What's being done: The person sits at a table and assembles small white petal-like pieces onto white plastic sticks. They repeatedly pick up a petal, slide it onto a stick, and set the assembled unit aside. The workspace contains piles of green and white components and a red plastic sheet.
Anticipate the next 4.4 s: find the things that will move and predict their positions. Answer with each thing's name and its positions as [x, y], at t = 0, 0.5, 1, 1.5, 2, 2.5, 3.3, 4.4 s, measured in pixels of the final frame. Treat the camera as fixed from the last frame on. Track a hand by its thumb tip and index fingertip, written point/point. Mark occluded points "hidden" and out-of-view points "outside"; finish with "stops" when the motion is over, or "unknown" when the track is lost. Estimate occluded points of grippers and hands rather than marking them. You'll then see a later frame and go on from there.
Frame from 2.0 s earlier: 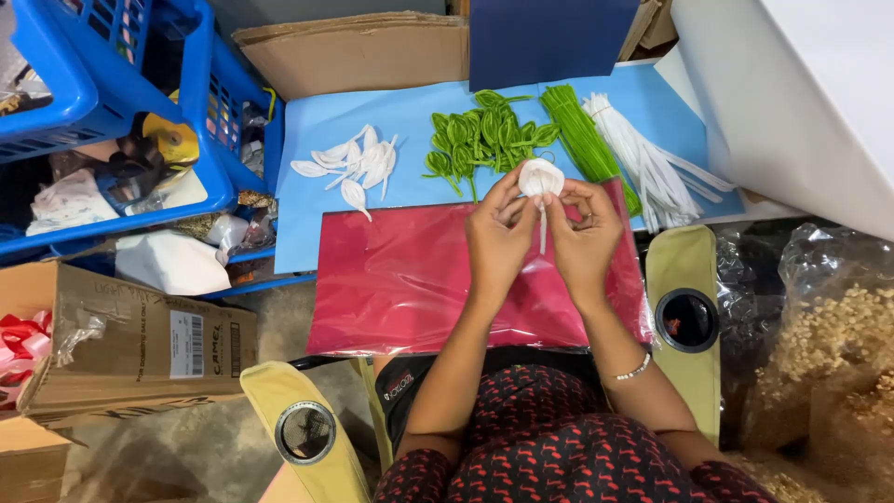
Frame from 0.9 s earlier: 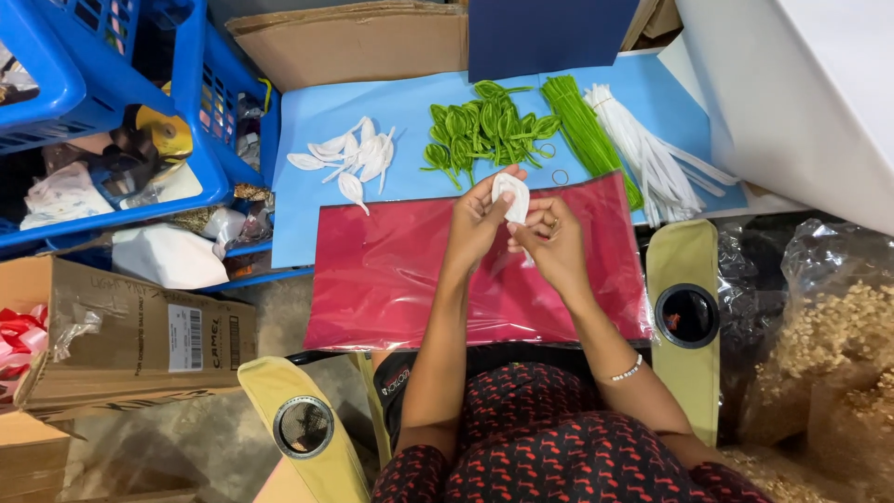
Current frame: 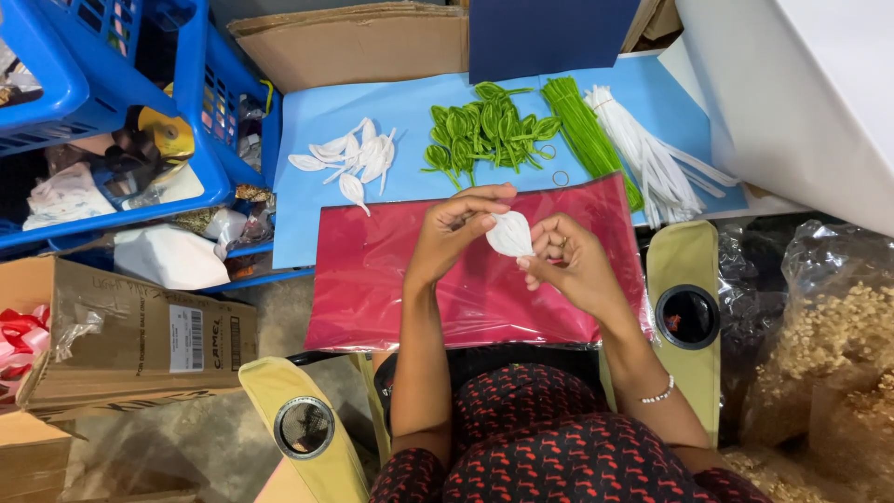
white pipe-cleaner petal: [510, 235] [512, 237] [508, 213] [521, 208] [541, 210] [550, 206] [536, 202] [410, 174]
left hand: [500, 220]/[509, 207] [494, 209]/[500, 217] [484, 192]/[498, 150] [512, 215]/[518, 169] [524, 212]/[529, 190] [530, 212]/[532, 190] [532, 214]/[528, 185] [419, 203]/[411, 190]
right hand: [522, 262]/[526, 236] [523, 266]/[530, 239] [521, 242]/[545, 199] [532, 229]/[559, 198] [542, 213]/[550, 202] [551, 208]/[559, 200] [549, 193]/[544, 185] [513, 259]/[511, 259]

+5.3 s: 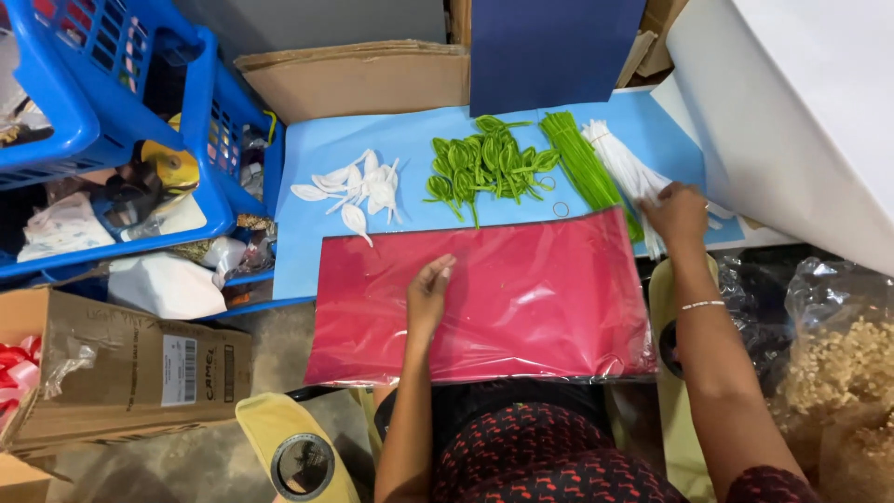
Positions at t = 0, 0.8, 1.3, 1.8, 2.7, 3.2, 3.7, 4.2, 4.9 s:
bundle of white pipe cleaners: [631, 175] [631, 175] [631, 175] [641, 179] [694, 113] [525, 223] [540, 240] [532, 245] [480, 221]
white pipe cleaner: hidden hidden hidden hidden [633, 171] [633, 171] [623, 173] [599, 183] hidden
left hand: [445, 270]/[447, 253] [487, 292]/[497, 278] [491, 296]/[501, 281] [497, 300]/[507, 285] [561, 275]/[556, 238] [543, 202]/[527, 197] [556, 210]/[543, 216] [534, 220]/[552, 228] [508, 208]/[490, 205]
right hand: [642, 200]/[662, 198] [655, 190]/[657, 190] [656, 190]/[659, 188] [646, 184]/[648, 195] [700, 147]/[727, 126] [564, 223]/[545, 197] [635, 204]/[635, 199] [571, 215]/[554, 201] [495, 295]/[516, 239]

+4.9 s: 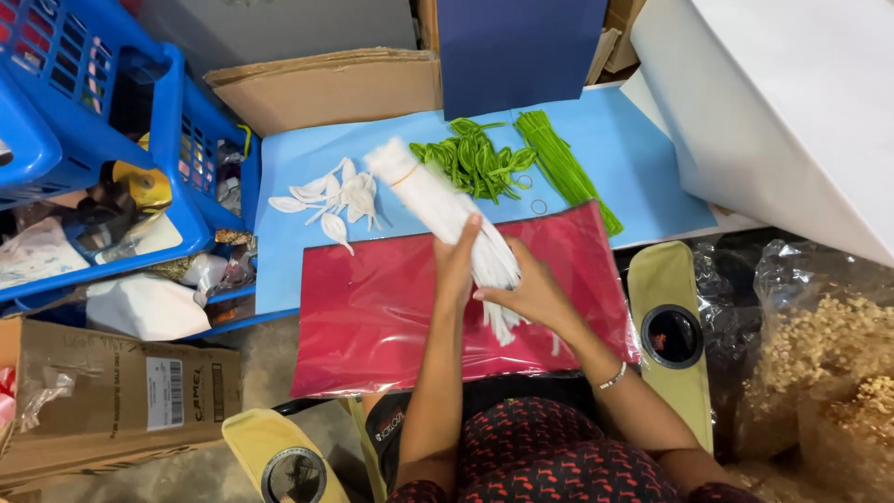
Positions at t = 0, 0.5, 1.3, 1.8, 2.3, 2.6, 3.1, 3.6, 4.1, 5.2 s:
bundle of white pipe cleaners: [454, 226] [632, 138] [616, 167] [615, 181] stops
white pipe cleaner: hidden hidden hidden [478, 242] [453, 238] [455, 254] [448, 299] [482, 328] [489, 322] [499, 337]
white pipe cleaner: hidden hidden hidden [486, 244] [508, 248] [474, 282] stops
white pipe cleaner: hidden hidden hidden [482, 209] [507, 240] [469, 235] stops
left hand: [481, 212]/[465, 209] [451, 235]/[435, 213] [497, 320]/[495, 295] [470, 258]/[466, 233] [402, 210]/[406, 206] [424, 214]/[417, 202] [415, 245]/[413, 229] [479, 304]/[488, 294] [486, 312]/[498, 302] [500, 317]/[514, 316]
right hand: [473, 298]/[491, 242] [628, 180]/[655, 161] [646, 160]/[645, 160] [493, 243]/[486, 232] [511, 245]/[506, 245] [481, 253]/[491, 202] [477, 336]/[460, 326] [484, 328]/[488, 355] [482, 328]/[499, 350] [505, 304]/[494, 282]

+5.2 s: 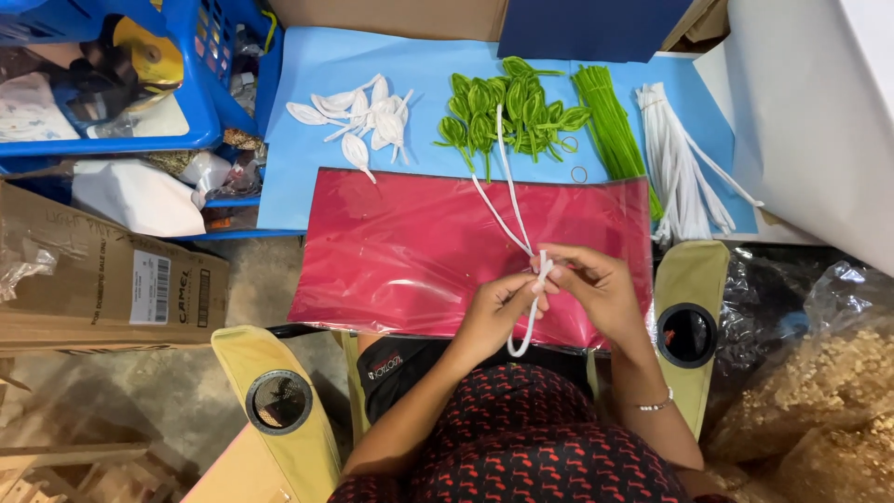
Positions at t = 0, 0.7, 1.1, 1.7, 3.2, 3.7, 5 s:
white pipe cleaner: [532, 305] [522, 306] [532, 287] [501, 255] [491, 251] [488, 254] [508, 278]
left hand: [537, 284]/[552, 286] [527, 280]/[539, 286] [535, 281]/[540, 303] [491, 230]/[511, 242] [467, 238]/[485, 244] [467, 235]/[487, 244] [503, 251]/[522, 236]
right hand: [547, 271]/[540, 245] [538, 275]/[544, 258] [535, 279]/[540, 268] [514, 284]/[515, 258] [539, 270]/[541, 264] [527, 280]/[536, 264] [523, 304]/[510, 302]

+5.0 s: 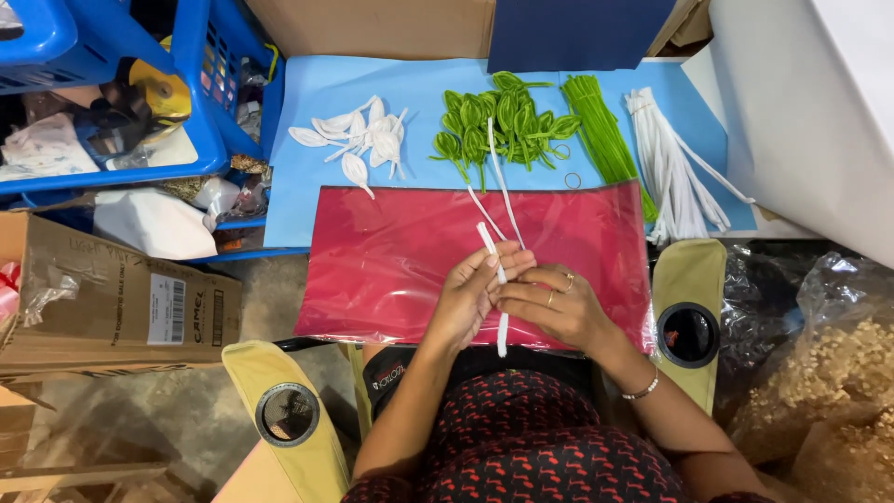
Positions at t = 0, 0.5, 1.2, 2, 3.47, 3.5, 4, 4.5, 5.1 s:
white pipe cleaner: [500, 284] [501, 261] [496, 262] [505, 270] [478, 243] [472, 242] [463, 236] [461, 224] [464, 223]
white pipe cleaner: [503, 239] [503, 239] [503, 239] [503, 239] [519, 243] [519, 244] [491, 285] [477, 265] [483, 266]
left hand: [495, 257]/[513, 243] [499, 259]/[519, 237] [499, 254]/[517, 242] [511, 255]/[531, 260] [483, 260]/[498, 247] [479, 258]/[493, 245] [471, 240]/[482, 235] [466, 240]/[483, 227] [469, 251]/[491, 223]
right hand: [514, 307]/[502, 306] [503, 281]/[506, 274] [500, 282]/[503, 273] [499, 287]/[500, 278] [530, 260]/[530, 251] [531, 259]/[530, 252] [505, 297]/[493, 300] [503, 297]/[508, 309] [503, 288]/[508, 302]

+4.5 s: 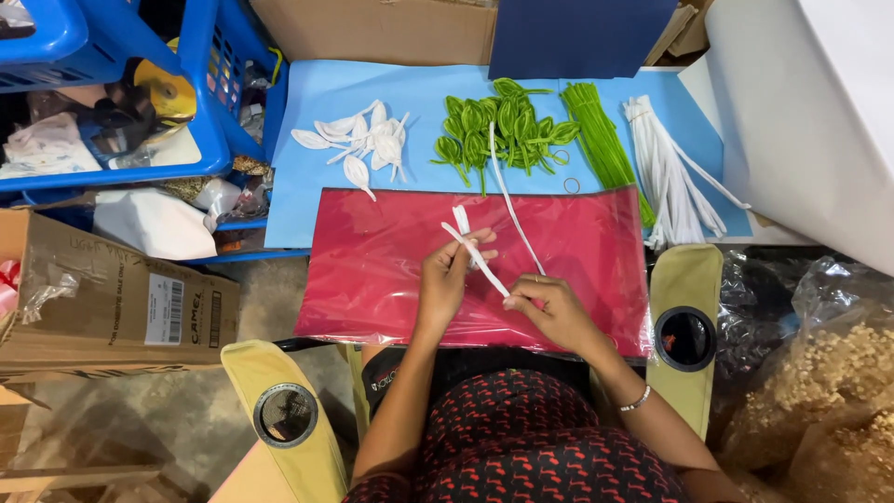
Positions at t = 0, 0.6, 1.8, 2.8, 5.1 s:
white pipe cleaner: [464, 228] [467, 226] [433, 216] [465, 242] [446, 241]
white pipe cleaner: [482, 265] [488, 266] [470, 260] [483, 277] [476, 283]
left hand: [469, 243]/[485, 230] [472, 254]/[494, 226] [428, 233]/[450, 245] [460, 266]/[490, 282] [441, 267]/[469, 286]
right hand: [504, 300]/[509, 312] [505, 291]/[509, 305] [504, 292]/[506, 288] [512, 296]/[524, 281] unknown

